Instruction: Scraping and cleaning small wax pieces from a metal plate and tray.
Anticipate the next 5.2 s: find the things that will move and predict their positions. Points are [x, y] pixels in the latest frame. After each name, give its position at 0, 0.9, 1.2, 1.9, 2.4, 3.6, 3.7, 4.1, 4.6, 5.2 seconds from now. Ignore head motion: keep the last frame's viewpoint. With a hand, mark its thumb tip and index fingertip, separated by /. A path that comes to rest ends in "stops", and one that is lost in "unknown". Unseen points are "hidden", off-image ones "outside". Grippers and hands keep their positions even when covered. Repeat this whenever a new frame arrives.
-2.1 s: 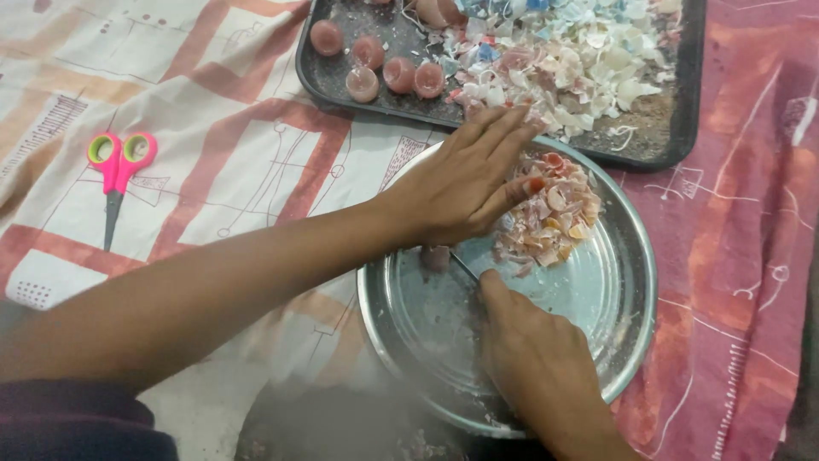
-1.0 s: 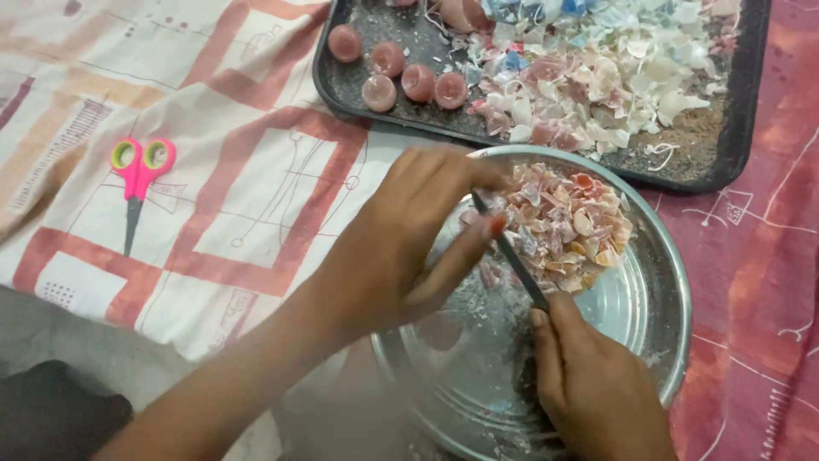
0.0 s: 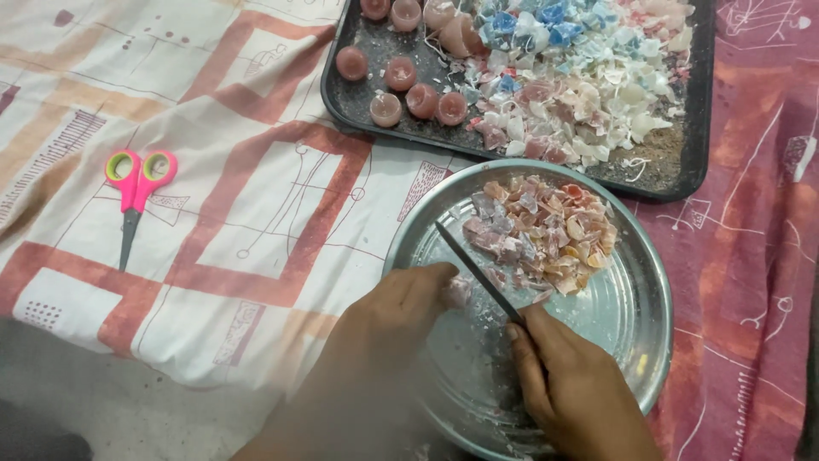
kitchen knife: [491, 289] [475, 296] [479, 293] [480, 302] [482, 311] [479, 301] [477, 298] [480, 293] [485, 277] [482, 287]
left hand: [441, 340]/[448, 273] [462, 307]/[435, 281] [462, 306]/[437, 290] [550, 239]/[546, 167] [534, 244]/[536, 173] [514, 222]/[523, 152] [511, 223]/[523, 154] [510, 224]/[520, 154] [496, 198]/[512, 138] [456, 304]/[431, 276]
right hand: [513, 338]/[518, 324] [503, 343]/[507, 322] [507, 343]/[510, 310] [508, 347]/[508, 309] [507, 354]/[513, 332] [517, 351]/[508, 319] [525, 345]/[507, 311] [517, 334]/[508, 309] [506, 321]/[518, 308] [501, 338]/[511, 329]

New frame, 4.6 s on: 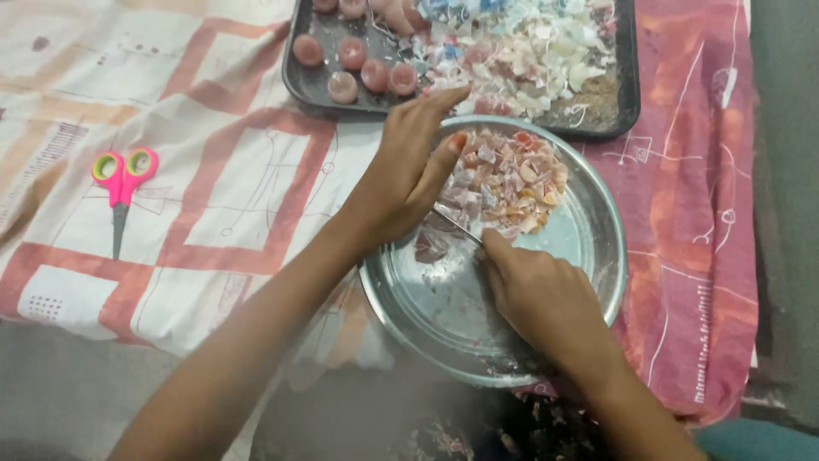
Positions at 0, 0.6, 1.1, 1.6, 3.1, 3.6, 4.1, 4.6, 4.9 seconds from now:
kitchen knife: [461, 228] [460, 238] [448, 246] [448, 249] [445, 243] [449, 248] [450, 248] [441, 246] [458, 238]
left hand: [459, 149]/[467, 97] [438, 255]/[413, 232] [444, 194]/[417, 171] [493, 190]/[487, 121] [440, 264]/[422, 234] [457, 170]/[444, 138] [501, 178]/[485, 112] [493, 169]/[487, 107] [419, 152]/[430, 118]
right hand: [483, 263]/[492, 252] [480, 279]/[489, 273] [469, 286]/[473, 268] [470, 284]/[476, 268] [468, 287]/[478, 277] [463, 284]/[474, 275] [474, 284]/[478, 263] [478, 285]/[478, 268] [489, 289]/[490, 264]

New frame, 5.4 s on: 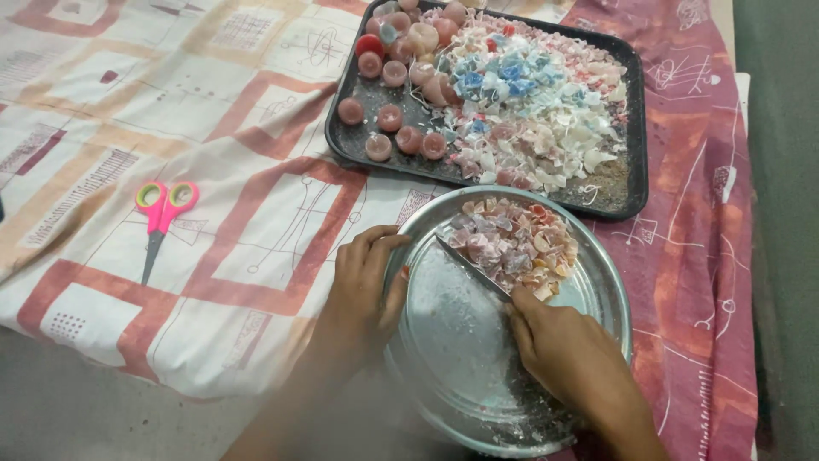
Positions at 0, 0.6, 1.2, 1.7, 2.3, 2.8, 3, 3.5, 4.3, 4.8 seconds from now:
kitchen knife: [486, 280] [619, 308] [765, 151] [718, 134] [726, 148] [675, 226] [605, 290] [529, 189] [622, 165] [560, 280]
round steel plate: [505, 320] [503, 321] [574, 201] [568, 170] [556, 200] [528, 289] [489, 328] [499, 322] [509, 307] [509, 307]
pile of pink and orange wax chips: [512, 246] [519, 251] [577, 132] [581, 84] [581, 84] [581, 84] [581, 84] hidden hidden hidden
left hand: [404, 276]/[404, 240] [395, 281]/[384, 241] [428, 122]/[416, 145] [423, 100]/[423, 125] [412, 119]/[406, 147] [393, 211]/[396, 196] [376, 287]/[371, 236] [372, 288]/[368, 256] [380, 127]/[378, 118] [394, 137]/[387, 131]
right hand: [514, 314]/[521, 310] [595, 337]/[600, 343] [715, 222]/[712, 214] [703, 195]/[697, 187] [695, 217]/[692, 203] [661, 293]/[666, 274] [606, 336]/[626, 303] [527, 221]/[554, 230] [603, 215]/[602, 218] [551, 319]/[561, 314]

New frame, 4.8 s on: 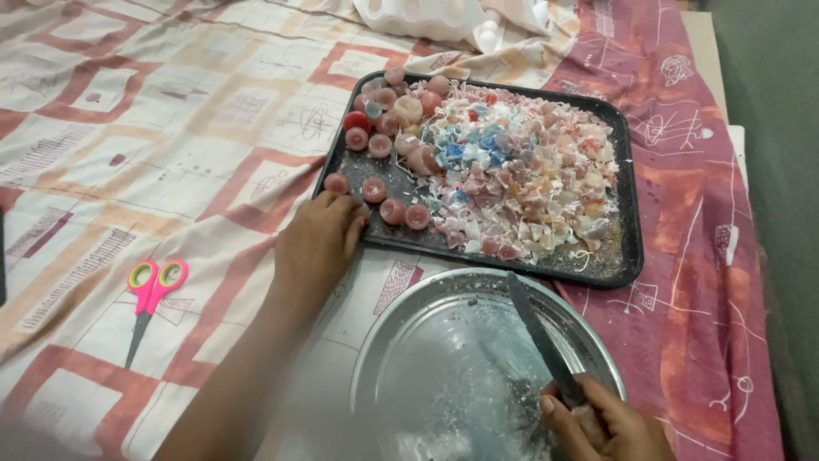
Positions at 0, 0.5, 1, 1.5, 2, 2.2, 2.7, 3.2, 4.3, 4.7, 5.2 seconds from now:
kitchen knife: [550, 353] [557, 353] [548, 358] [494, 357] [479, 367] [479, 363] [480, 369] [481, 376] [475, 373] [472, 374] [469, 368]
small round pale pink candle: [358, 220] [466, 396] [455, 363] [464, 361] [460, 369] [462, 367] hidden hidden hidden hidden hidden
left hand: [363, 217]/[356, 211] [468, 448]/[476, 414] [444, 379]/[451, 351] [470, 380]/[447, 365] [468, 383]/[454, 370] [468, 384]/[454, 366] [546, 327]/[520, 281] [544, 324]/[530, 250] [523, 317]/[502, 244] [518, 317]/[500, 239] [515, 317]/[501, 240]
right hand: [542, 400]/[555, 392] [557, 412]/[564, 396] [553, 412]/[562, 382] [510, 405]/[519, 381] [500, 411]/[504, 385] [499, 407]/[503, 383] [496, 411]/[497, 381] [491, 417]/[496, 394] [505, 418]/[495, 377] [495, 416]/[489, 373] [493, 407]/[493, 380]

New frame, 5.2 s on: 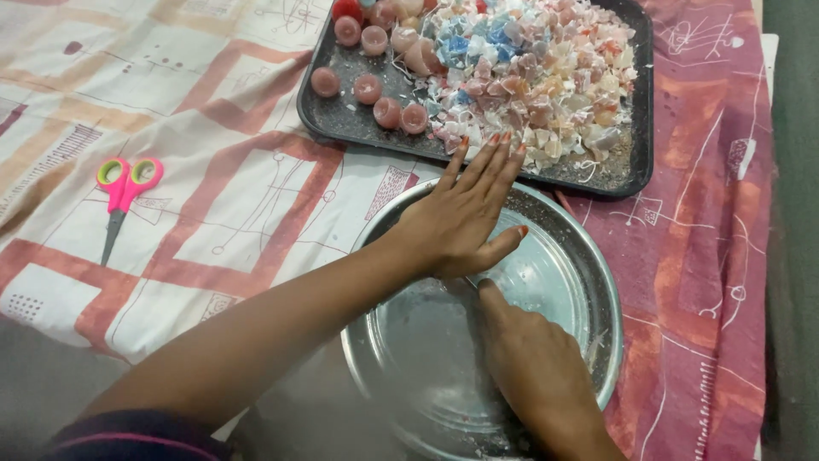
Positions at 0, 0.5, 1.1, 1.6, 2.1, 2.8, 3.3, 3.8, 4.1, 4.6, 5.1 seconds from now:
kitchen knife: [468, 280] [458, 282] [480, 293] [484, 284] [465, 290] [468, 293] [468, 301] [467, 299] [465, 298] [477, 286] [466, 296]
small round pale pink candle: hidden [449, 288] [449, 300] [445, 304] [451, 299] [457, 295] [457, 295] [457, 295] [457, 295] [457, 295] [454, 308]
left hand: [520, 231]/[512, 151] [515, 218]/[516, 151] [445, 313]/[448, 286] [452, 311]/[426, 304] [451, 306]/[442, 301] [460, 280]/[451, 266] [536, 249]/[537, 184] [523, 246]/[536, 183] [518, 242]/[535, 181] [467, 285]/[449, 234] [463, 314]/[479, 281]
right hand: [490, 317]/[491, 294] [487, 327]/[488, 311] [498, 332]/[507, 328] [502, 326]/[513, 318] [483, 341]/[490, 321] [479, 334]/[487, 310] [478, 334]/[488, 319] [476, 334]/[483, 314] [491, 343]/[489, 322] [488, 326]/[496, 324] [478, 346]/[474, 330]

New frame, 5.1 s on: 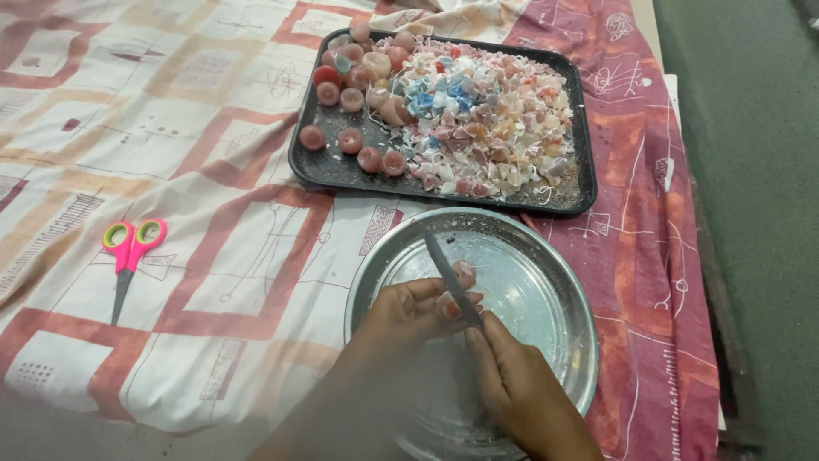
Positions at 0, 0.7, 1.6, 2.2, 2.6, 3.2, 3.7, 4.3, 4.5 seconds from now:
kitchen knife: [458, 295] [473, 295] [464, 296] [453, 295] [458, 301] [465, 306] [463, 304] [487, 300] [504, 279]
left hand: [459, 306]/[469, 280] [438, 328]/[445, 310] [440, 304]/[441, 305] [424, 311]/[437, 303] [429, 290]/[439, 284] [511, 256]/[514, 204] [501, 251]/[514, 201] [467, 283]/[450, 231] [470, 326]/[444, 260]
right hand: [474, 337]/[468, 325] [486, 335]/[494, 339] [481, 337]/[488, 311] [477, 340]/[481, 308] [478, 339]/[482, 319] [483, 340]/[486, 328] [491, 345]/[485, 326] [502, 328]/[510, 323] [516, 320]/[523, 328]

